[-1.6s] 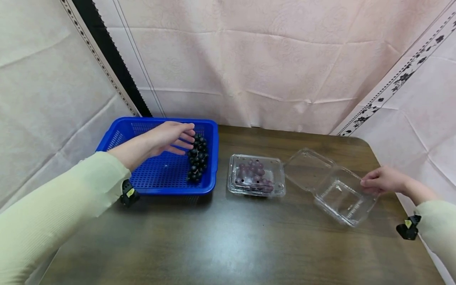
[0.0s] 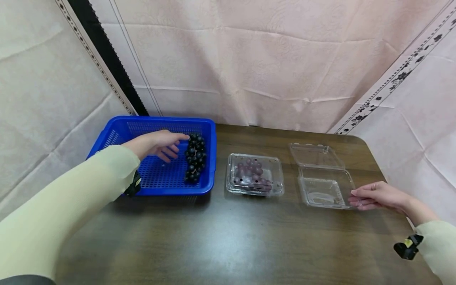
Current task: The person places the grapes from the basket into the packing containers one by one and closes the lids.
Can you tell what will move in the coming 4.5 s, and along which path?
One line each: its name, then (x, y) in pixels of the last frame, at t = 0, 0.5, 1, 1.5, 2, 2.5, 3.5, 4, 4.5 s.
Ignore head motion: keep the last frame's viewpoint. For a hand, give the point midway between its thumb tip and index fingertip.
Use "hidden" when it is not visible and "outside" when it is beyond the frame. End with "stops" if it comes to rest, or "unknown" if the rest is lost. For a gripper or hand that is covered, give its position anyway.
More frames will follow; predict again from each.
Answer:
bunch of black grapes: (195, 158) (195, 158) (195, 158) (196, 157) (196, 155) (198, 155) (198, 151) (195, 140) (193, 122)
left hand: (183, 140) (187, 144) (191, 143) (194, 140) (195, 138) (198, 141) (198, 135) (193, 125) (195, 106)

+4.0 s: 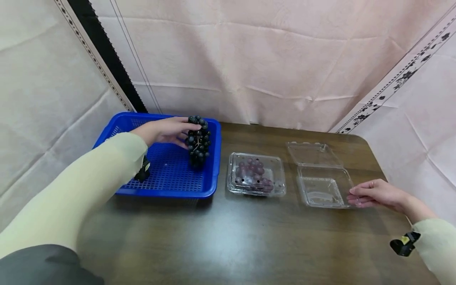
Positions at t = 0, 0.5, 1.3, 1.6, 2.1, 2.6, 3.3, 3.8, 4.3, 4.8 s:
bunch of black grapes: (198, 141) (198, 122) (228, 114) (243, 117) (267, 127) (294, 138) (316, 152) (322, 156) (321, 165) (319, 176)
left hand: (194, 123) (196, 104) (227, 95) (244, 100) (271, 108) (298, 123) (323, 139) (329, 145) (330, 154) (328, 167)

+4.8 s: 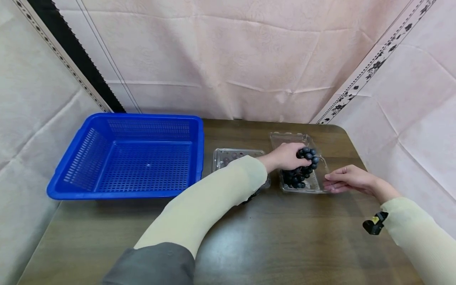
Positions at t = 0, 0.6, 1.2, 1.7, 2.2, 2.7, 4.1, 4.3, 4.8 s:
bunch of black grapes: (301, 167) (303, 172) (303, 177) (301, 178) (301, 179) (304, 178) (303, 182) stops
left hand: (308, 158) (312, 160) (309, 168) (305, 173) (308, 170) (299, 182) (289, 197) stops
right hand: (324, 180) (323, 179) (321, 179) (321, 180) (322, 180) (323, 182) (323, 182) (323, 183) (326, 164)

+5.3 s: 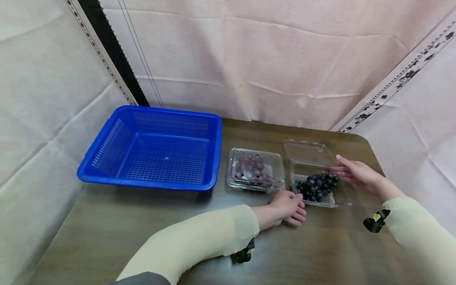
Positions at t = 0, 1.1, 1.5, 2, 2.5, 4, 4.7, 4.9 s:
clear plastic clamshell container: (316, 174) (323, 174) (324, 177) (325, 185) (325, 187) stops
right hand: (335, 160) (352, 147) (357, 147) (347, 164) (341, 175) (338, 181) (351, 180) (355, 191)

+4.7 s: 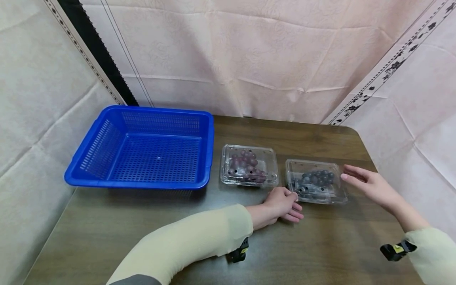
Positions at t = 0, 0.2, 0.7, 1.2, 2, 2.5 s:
left hand: (296, 198) (296, 198) (296, 199) (297, 199) (298, 210) (305, 184)
right hand: (342, 172) (347, 182) (345, 200) (344, 202) (354, 198) (354, 165)

